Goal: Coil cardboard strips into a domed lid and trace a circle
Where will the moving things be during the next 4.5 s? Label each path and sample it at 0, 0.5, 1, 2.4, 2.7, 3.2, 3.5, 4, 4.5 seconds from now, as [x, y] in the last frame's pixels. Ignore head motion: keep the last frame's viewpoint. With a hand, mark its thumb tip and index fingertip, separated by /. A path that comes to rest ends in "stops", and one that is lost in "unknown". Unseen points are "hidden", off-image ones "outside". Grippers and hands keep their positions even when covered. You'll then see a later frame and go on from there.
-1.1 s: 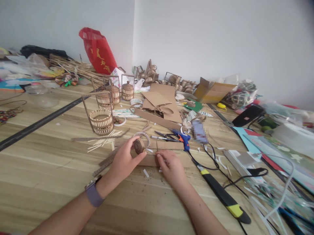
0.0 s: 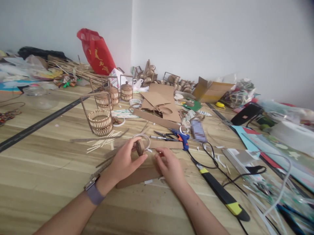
coiled cardboard disc: [140, 148] [143, 151] [146, 169] [147, 165] [148, 165] [150, 167] [150, 168] [148, 165] [150, 170]
thin white tape roll: [142, 142] [144, 147] [150, 151] [148, 146] [148, 146] [148, 146] [151, 148] [146, 145] [146, 145]
long thin cardboard strip: [111, 158] [127, 148] stops
left hand: [145, 153]/[142, 139] [147, 157]/[147, 143] [151, 183]/[153, 169] [152, 177]/[153, 159] [152, 178]/[154, 158] [154, 180]/[155, 160] [152, 180]/[154, 161] [149, 173]/[153, 160] [150, 179]/[154, 161]
right hand: [158, 155]/[154, 152] [152, 160]/[145, 156] [160, 154]/[155, 156] [166, 147]/[162, 150] [160, 152]/[157, 148] [160, 152]/[160, 154] [166, 149]/[165, 151] [171, 146]/[168, 144] [161, 152]/[158, 151]

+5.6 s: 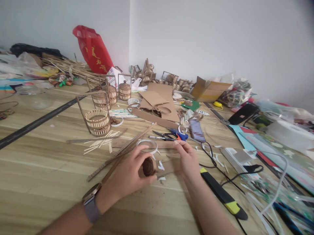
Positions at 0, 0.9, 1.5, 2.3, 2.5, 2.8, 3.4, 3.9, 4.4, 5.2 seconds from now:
coiled cardboard disc: [149, 166] [146, 160] stops
left hand: [152, 174]/[153, 160] [152, 166]/[151, 153] [153, 167]/[152, 154] [153, 167]/[154, 154] [152, 167]/[153, 153] [152, 169]/[154, 154] [154, 169]/[155, 155] [155, 171]/[156, 156] [156, 168]/[154, 156] [156, 169]/[155, 156]
right hand: [175, 142]/[175, 144] [157, 165]/[156, 158] [157, 164]/[156, 154] [155, 165]/[156, 160] [155, 164]/[156, 159] [154, 164]/[155, 160] [154, 164]/[154, 159] [154, 165]/[153, 159] [153, 167]/[153, 159] [152, 167]/[152, 158]

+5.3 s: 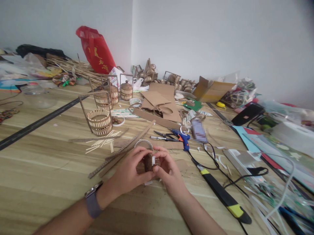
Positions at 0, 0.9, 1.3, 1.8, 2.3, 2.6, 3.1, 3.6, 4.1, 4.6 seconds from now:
small white tape piece: [154, 160] [152, 158] [151, 157] [153, 162] [155, 167] [154, 167] [155, 163] [154, 160] [152, 158] [151, 158]
left hand: [158, 170]/[156, 156] [156, 171]/[156, 155] [152, 165]/[151, 150] [150, 167]/[154, 155] [151, 171]/[156, 156] [150, 171]/[155, 156] [151, 169]/[154, 155] [149, 166]/[152, 152] [144, 162]/[149, 149] [143, 161]/[148, 151]
right hand: [153, 167]/[152, 159] [150, 169]/[150, 150] [158, 168]/[152, 161] [152, 163]/[153, 162] [155, 159]/[151, 158] [153, 160]/[151, 159] [149, 173]/[152, 155] [150, 168]/[149, 155] [154, 159]/[154, 162] [153, 160]/[152, 163]

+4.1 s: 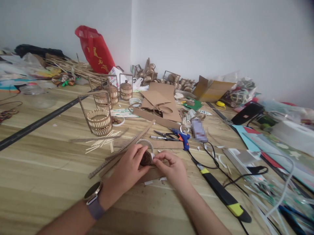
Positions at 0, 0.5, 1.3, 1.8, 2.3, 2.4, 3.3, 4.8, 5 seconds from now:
right hand: [154, 159]/[154, 162] [153, 160]/[152, 163] [153, 161]/[150, 164] [154, 161]/[151, 164] [156, 159]/[151, 162] [155, 160]/[150, 162] [154, 160]/[152, 165] [162, 158]/[160, 161] [165, 155]/[164, 158]

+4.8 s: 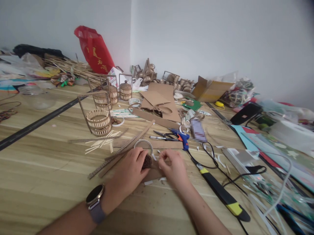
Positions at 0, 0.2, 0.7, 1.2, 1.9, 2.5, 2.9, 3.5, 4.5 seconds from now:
coiled cardboard disc: [146, 161] [146, 161] [144, 161] [142, 157] [143, 160] [143, 160] [144, 163] [145, 168] [145, 166]
left hand: [142, 164]/[149, 154] [142, 164]/[148, 153] [146, 164]/[148, 153] [151, 162]/[146, 151] [151, 157]/[149, 153] [150, 154]/[148, 151] [151, 159]/[148, 156] [152, 167]/[148, 161] [147, 170]/[146, 163]
right hand: [161, 159]/[160, 161] [165, 155]/[163, 158] [165, 155]/[161, 157] [153, 160]/[151, 161] [157, 160]/[156, 165] [158, 160]/[156, 163] [155, 161]/[157, 165] [154, 167]/[155, 165] [150, 163]/[153, 166]

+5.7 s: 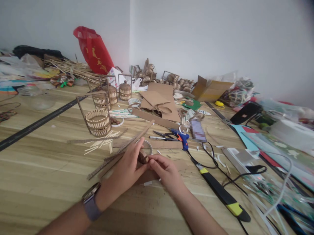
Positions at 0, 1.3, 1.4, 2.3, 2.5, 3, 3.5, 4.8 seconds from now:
coiled cardboard disc: [142, 157] [136, 155] [136, 155] [134, 153] [135, 153] [149, 171] [149, 169] [147, 157]
long thin cardboard strip: hidden hidden hidden hidden hidden [190, 163] [193, 162] [219, 144]
left hand: [146, 160]/[145, 140] [139, 157]/[136, 153] [140, 158]/[136, 155] [138, 154]/[133, 151] [141, 154]/[137, 149] [156, 183]/[154, 159] [155, 180]/[152, 159] [153, 164]/[151, 149]
right hand: [149, 159]/[145, 161] [148, 161]/[145, 166] [148, 161]/[145, 166] [148, 162]/[144, 168] [147, 162]/[144, 169] [155, 153]/[155, 146] [160, 153]/[160, 151] [165, 147]/[167, 148]

